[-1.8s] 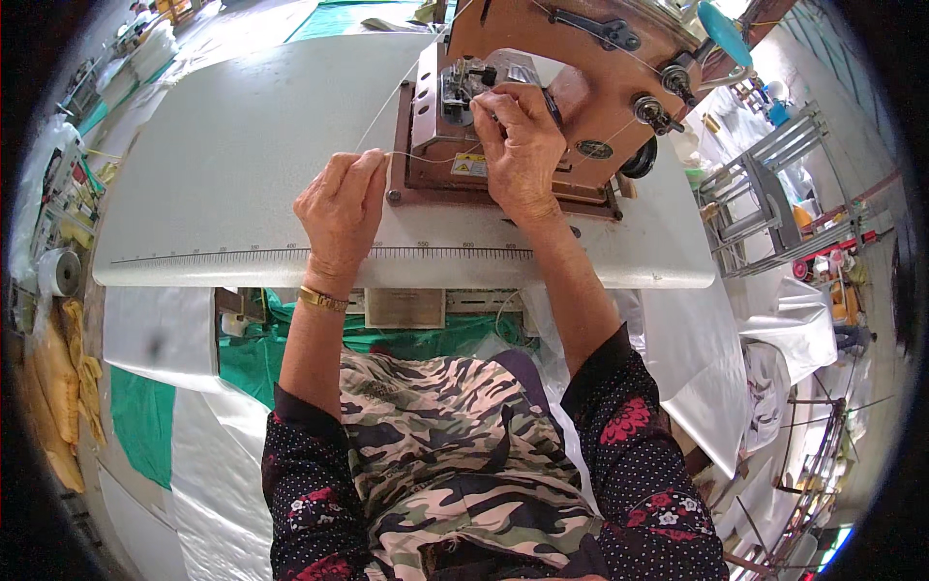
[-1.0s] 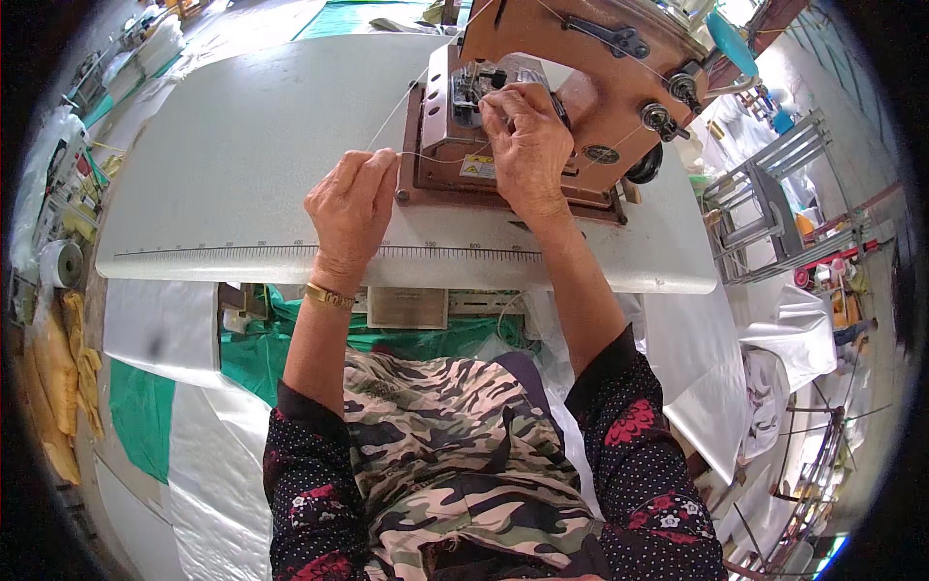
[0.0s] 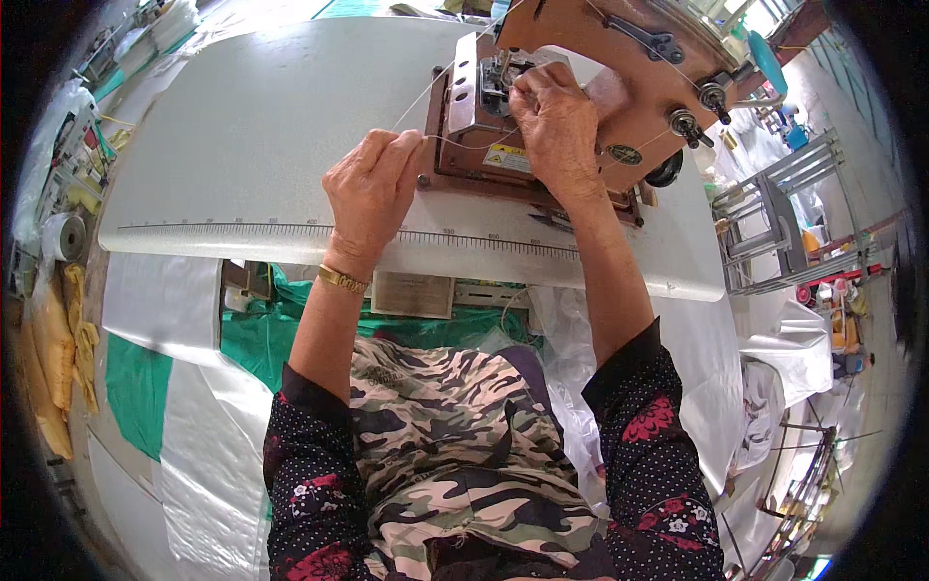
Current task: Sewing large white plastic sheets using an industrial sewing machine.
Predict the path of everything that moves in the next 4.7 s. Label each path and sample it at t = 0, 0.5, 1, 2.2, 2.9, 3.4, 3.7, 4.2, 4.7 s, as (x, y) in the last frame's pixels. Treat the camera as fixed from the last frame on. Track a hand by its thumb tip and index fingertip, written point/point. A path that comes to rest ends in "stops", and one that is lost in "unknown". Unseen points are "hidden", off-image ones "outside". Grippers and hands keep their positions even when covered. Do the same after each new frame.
white sewing thread: (433, 137) (442, 142) (495, 139) (477, 131) (467, 130) stops
left hand: (419, 148)/(416, 140) (428, 154)/(425, 144) (402, 149)/(373, 113) (483, 83)/(485, 75) (481, 77)/(496, 66) (479, 79)/(492, 73) (479, 79)/(480, 76) (467, 67)/(470, 63) (482, 81)/(485, 79)

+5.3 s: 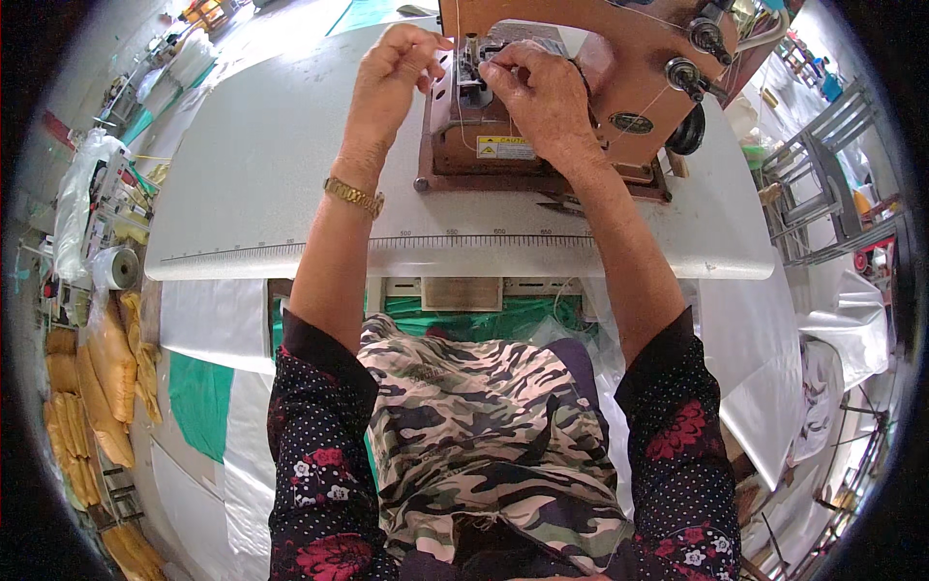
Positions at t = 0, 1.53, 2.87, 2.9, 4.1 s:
left hand: (438, 45)/(444, 49) (459, 422)/(464, 418) (331, 417)/(336, 413) (323, 413)/(326, 410) (260, 332)/(256, 331)
right hand: (489, 69)/(499, 67) (529, 200)/(533, 184) (588, 184)/(595, 172) (588, 183)/(596, 172) (640, 184)/(642, 168)

